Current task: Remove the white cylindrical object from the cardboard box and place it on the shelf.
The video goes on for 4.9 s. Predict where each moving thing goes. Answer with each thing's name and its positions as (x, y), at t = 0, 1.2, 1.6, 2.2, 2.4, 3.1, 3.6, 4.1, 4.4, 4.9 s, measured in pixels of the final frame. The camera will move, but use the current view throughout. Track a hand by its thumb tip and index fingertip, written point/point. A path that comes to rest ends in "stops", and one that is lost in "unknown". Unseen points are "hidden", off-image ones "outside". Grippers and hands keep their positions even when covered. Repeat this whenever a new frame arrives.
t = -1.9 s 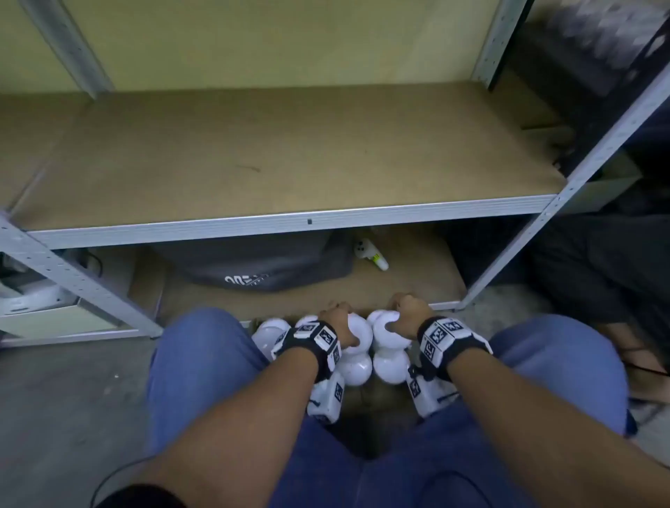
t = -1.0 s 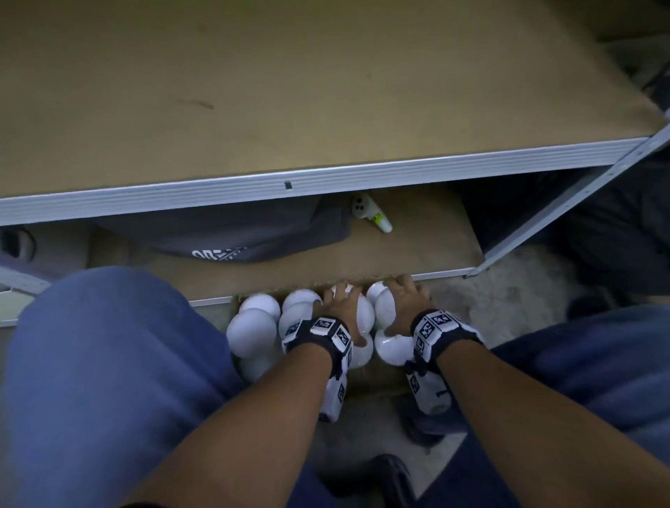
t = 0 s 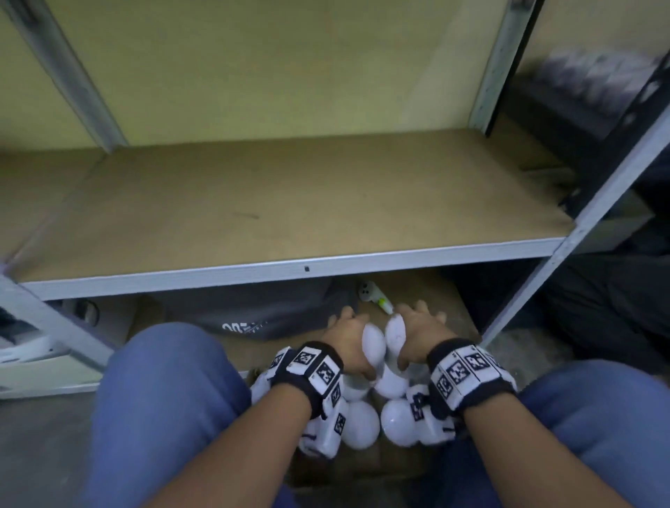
white cylindrical container: (365, 351) (353, 216) (355, 215) (354, 213) (356, 206) (377, 154) (382, 133) (381, 130) (373, 130) (373, 130)
white cylindrical container: (401, 344) (405, 213) (404, 213) (404, 211) (405, 204) (412, 152) (411, 132) stops
left hand: (379, 381)/(372, 329) (369, 219)/(357, 174) (371, 221)/(356, 174) (355, 203)/(355, 193) (357, 193)/(358, 184) (378, 139)/(375, 133) (382, 117)/(379, 113) (382, 116)/(379, 110) (367, 114)/(368, 99) (311, 179)/(308, 153)
right hand: (397, 369)/(393, 313) (386, 213)/(398, 179) (387, 214)/(401, 179) (415, 207)/(406, 190) (414, 198)/(408, 183) (419, 141)/(417, 133) (417, 123)/(416, 115) (415, 123)/(417, 113) (412, 118)/(418, 93) (348, 172)/(352, 149)

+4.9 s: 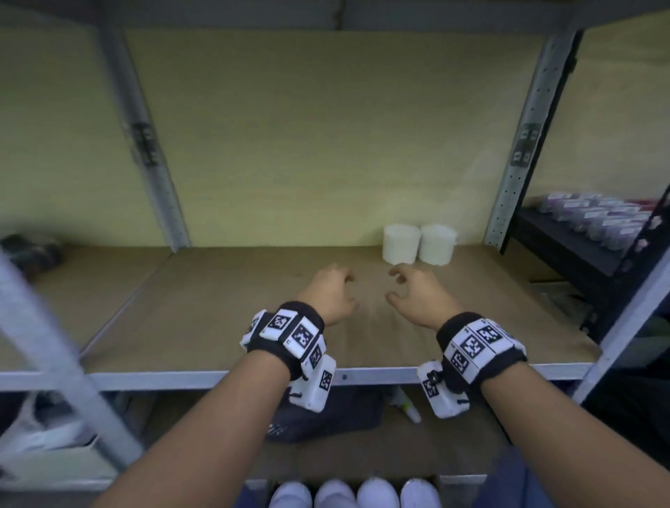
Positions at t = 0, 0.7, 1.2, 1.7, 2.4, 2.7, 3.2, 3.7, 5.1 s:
white cylindrical container: outside outside outside outside (308, 427) (312, 365) (325, 327) (327, 328) (332, 257)
white cylindrical container: outside outside outside outside (352, 426) (360, 371) (371, 329) (371, 330) (361, 256)
left hand: (357, 299)/(353, 274) (287, 468)/(282, 440) outside/(297, 493) outside/(299, 497) (311, 468)/(322, 389) (320, 394)/(328, 325) (341, 336)/(327, 300) (343, 336)/(330, 302) (326, 248)/(331, 244)
right hand: (387, 293)/(390, 272) (323, 460)/(325, 436) outside/(334, 490) outside/(326, 492) (348, 467)/(335, 389) (354, 405)/(347, 327) (355, 340)/(368, 300) (363, 338)/(369, 307) (363, 247)/(361, 246)

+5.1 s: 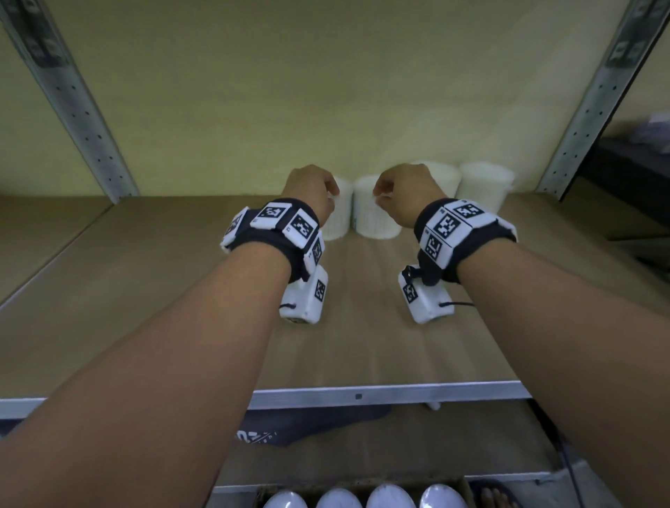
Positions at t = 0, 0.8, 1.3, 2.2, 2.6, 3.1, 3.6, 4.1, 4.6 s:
white cylindrical container: (334, 208) (340, 194) (330, 189) stops
white cylindrical container: (376, 207) (379, 190) stops
white cylindrical container: outside outside outside outside outside outside outside (437, 483) (351, 329)
white cylindrical container: outside outside outside outside outside outside outside outside (445, 321)
left hand: (326, 193)/(334, 189) (346, 178)/(346, 165) (426, 297)/(416, 259) outside outside outside outside outside/(453, 411) (382, 351)/(364, 275)
right hand: (383, 192)/(378, 192) (395, 188)/(386, 173) (479, 298)/(469, 273) outside outside outside outside outside/(497, 426) (409, 331)/(410, 260)

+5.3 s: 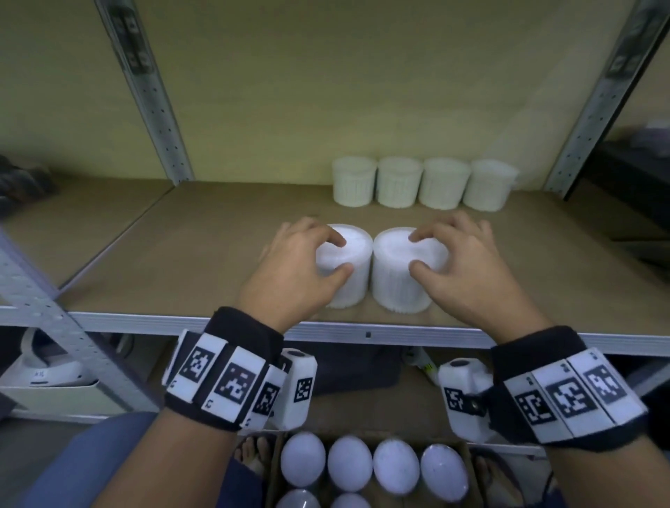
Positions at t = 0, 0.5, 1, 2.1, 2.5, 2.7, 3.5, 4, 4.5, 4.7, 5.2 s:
white cylindrical container: (344, 265) (335, 264) (286, 225) (270, 179) stops
white cylindrical container: (403, 269) (393, 267) (332, 223) (307, 178) stops
white cylindrical container: (297, 501) (297, 501) (297, 501) (297, 501) (297, 501) (297, 501) (297, 501) outside outside outside (344, 449)
white cylindrical container: (351, 502) (351, 502) (351, 502) (351, 502) (351, 502) (351, 502) (351, 502) outside outside outside (398, 450)
left hand: (352, 262)/(345, 240) (322, 257)/(332, 244) (276, 218)/(281, 210) (263, 170)/(267, 165) (279, 185)/(279, 166) (287, 222)/(284, 197) (313, 467)/(312, 438) outside/(321, 480) outside/(315, 485) outside/(316, 476) (357, 491)/(356, 412)
right hand: (413, 261)/(407, 238) (403, 272)/(394, 252) (340, 221)/(333, 208) (312, 175)/(309, 163) (314, 192)/(314, 177) (321, 228)/(319, 212) (355, 448)/(352, 417) outside/(343, 491) outside/(336, 496) outside/(340, 485) (384, 495)/(377, 405)

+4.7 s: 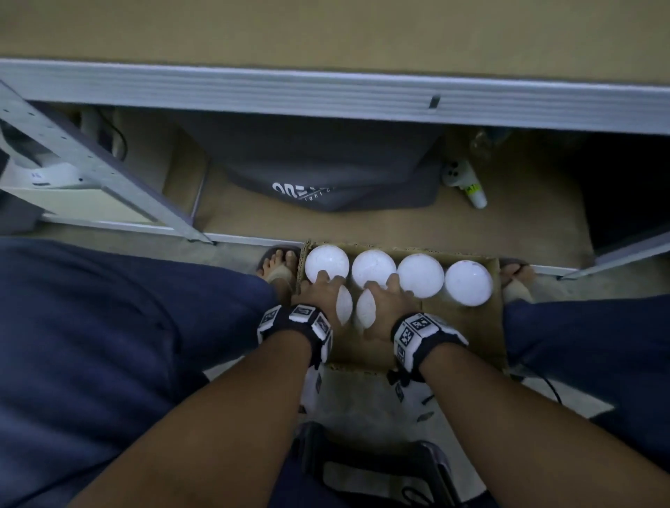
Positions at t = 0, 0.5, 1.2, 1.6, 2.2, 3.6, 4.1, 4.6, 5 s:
white cylindrical container: (335, 305) (383, 259) outside outside outside outside outside stops
white cylindrical container: (374, 309) (458, 268) outside outside outside outside stops
left hand: (348, 326)/(342, 280) (397, 292)/(399, 214) outside outside outside outside outside outside (488, 274)/(480, 247)
right hand: (359, 330)/(365, 288) (429, 297)/(429, 206) outside outside outside outside outside outside (555, 262)/(557, 239)

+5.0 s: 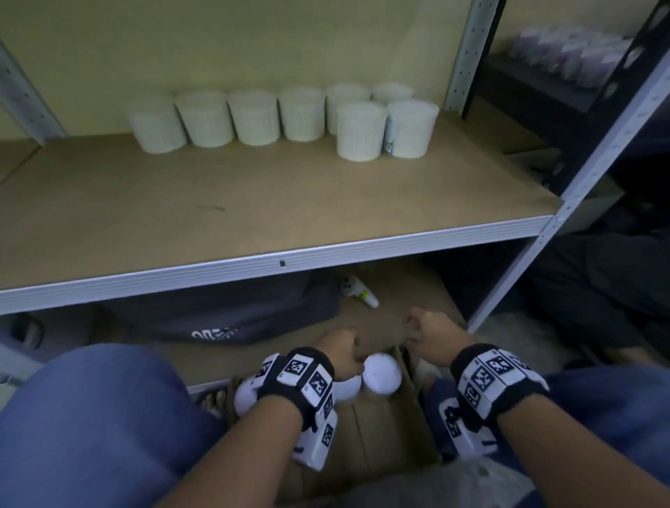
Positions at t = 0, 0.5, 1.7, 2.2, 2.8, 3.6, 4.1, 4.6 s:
white cylindrical container: (344, 385) (346, 375) (346, 339) (319, 290) (265, 209) (262, 205) (257, 158) (257, 135)
white cylindrical container: (381, 374) (378, 368) (390, 337) (388, 279) (327, 204) (322, 197) (306, 154) (301, 133)
left hand: (365, 363)/(358, 343) (348, 395)/(347, 359) (352, 368)/(350, 312) (339, 309)/(331, 237) (284, 218)/(267, 173) (249, 199)/(264, 186) (247, 147)/(256, 141) (250, 126)/(258, 122)
right hand: (406, 340)/(406, 322) (383, 382)/(383, 354) (387, 359)/(377, 309) (373, 302)/(369, 238) (311, 208)/(319, 167) (337, 187)/(328, 183) (321, 141)/(311, 140) (317, 120)/(307, 119)

